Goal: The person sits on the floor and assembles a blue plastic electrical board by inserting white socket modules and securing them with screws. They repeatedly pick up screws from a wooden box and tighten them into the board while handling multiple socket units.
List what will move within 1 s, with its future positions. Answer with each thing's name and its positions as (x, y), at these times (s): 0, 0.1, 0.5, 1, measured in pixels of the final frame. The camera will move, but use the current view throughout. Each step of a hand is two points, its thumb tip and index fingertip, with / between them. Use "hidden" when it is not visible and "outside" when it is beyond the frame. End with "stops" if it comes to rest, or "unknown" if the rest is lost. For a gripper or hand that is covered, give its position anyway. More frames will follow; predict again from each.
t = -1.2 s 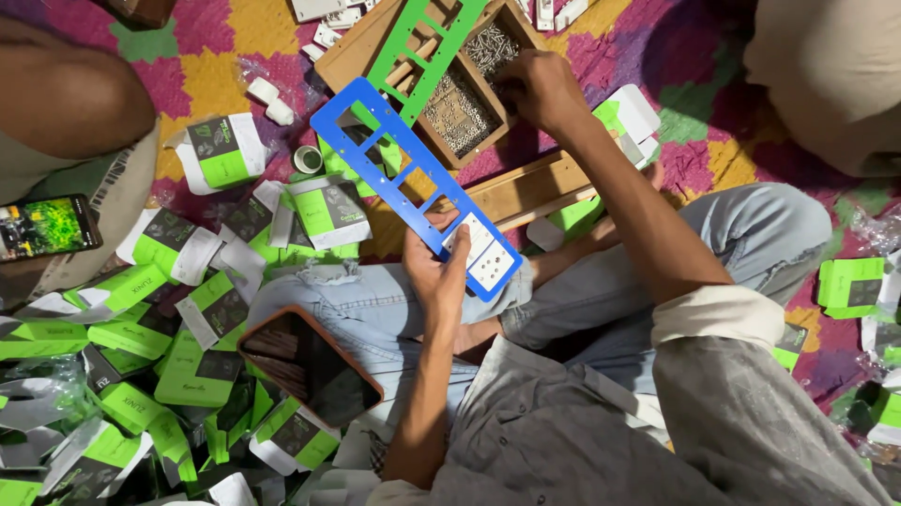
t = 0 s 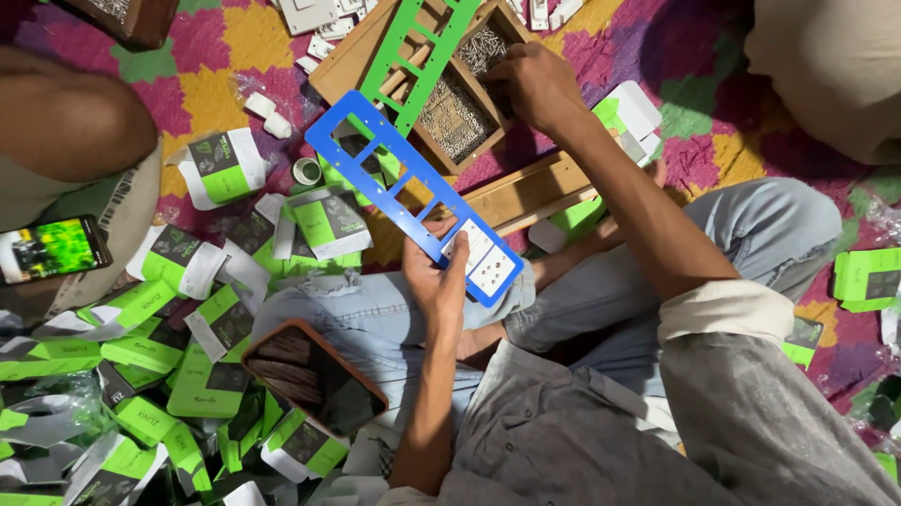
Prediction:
right hand: (506, 87)/(482, 74) (505, 88)/(488, 74) (509, 95)/(502, 83) (509, 86)/(501, 80)

